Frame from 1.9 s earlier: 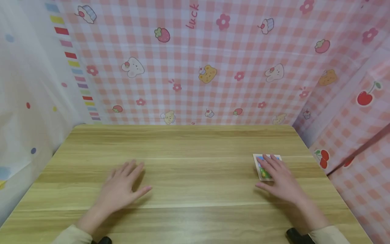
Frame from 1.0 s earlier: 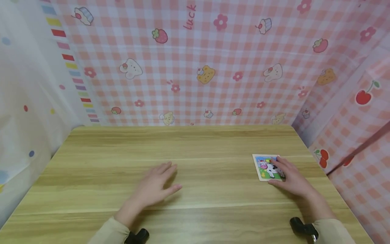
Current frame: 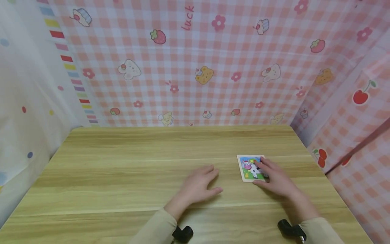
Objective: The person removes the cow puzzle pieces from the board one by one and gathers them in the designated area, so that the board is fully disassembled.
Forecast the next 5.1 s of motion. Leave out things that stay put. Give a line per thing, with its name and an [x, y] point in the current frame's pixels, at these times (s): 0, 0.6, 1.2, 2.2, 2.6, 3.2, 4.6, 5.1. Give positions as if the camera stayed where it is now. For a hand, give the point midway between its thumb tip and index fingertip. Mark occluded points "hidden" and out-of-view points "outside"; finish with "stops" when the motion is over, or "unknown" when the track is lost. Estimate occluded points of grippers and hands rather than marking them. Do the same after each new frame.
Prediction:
wooden cow puzzle board: [253, 168] [239, 169] [227, 170] [207, 172] [200, 174] [199, 173] [195, 170] [195, 170]
left hand: [218, 176] [227, 176] [216, 173] [195, 174] [193, 179] [190, 179] [186, 176] [185, 176]
right hand: [250, 170] [239, 171] [227, 171] [207, 174] [201, 174] [200, 174] [196, 168] [192, 160]

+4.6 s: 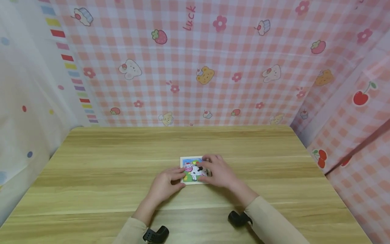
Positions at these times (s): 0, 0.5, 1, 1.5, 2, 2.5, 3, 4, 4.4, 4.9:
right hand: [196, 168] [193, 160] [188, 159] [185, 160] [185, 162] [184, 162] [184, 163] [185, 161] [184, 159] [185, 158]

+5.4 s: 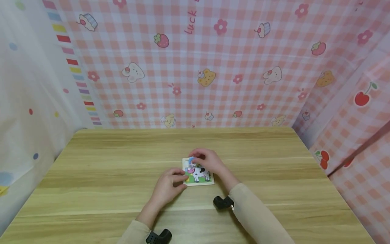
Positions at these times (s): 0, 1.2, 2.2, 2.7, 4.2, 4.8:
blue and pink puzzle piece: [191, 161] [238, 162] [246, 159] [246, 159] hidden [246, 160]
right hand: [190, 157] [234, 156] [241, 153] [241, 153] [227, 149] [211, 157]

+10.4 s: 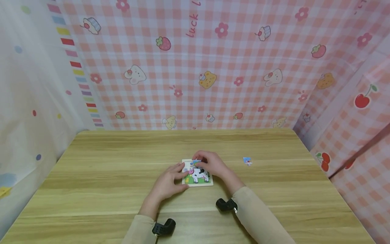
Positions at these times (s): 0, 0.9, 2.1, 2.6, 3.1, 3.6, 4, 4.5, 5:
blue and yellow puzzle piece: [196, 163] [220, 163] [255, 163] stops
right hand: [194, 160] [216, 160] [251, 159] [254, 158] [253, 156] [252, 156] [252, 156] [254, 154] [246, 153]

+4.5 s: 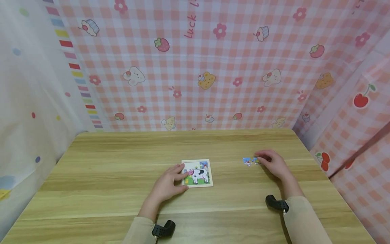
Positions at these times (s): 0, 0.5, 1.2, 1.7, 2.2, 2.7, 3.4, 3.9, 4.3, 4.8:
right hand: [253, 154] [246, 153] [221, 159] [206, 163] [200, 164] stops

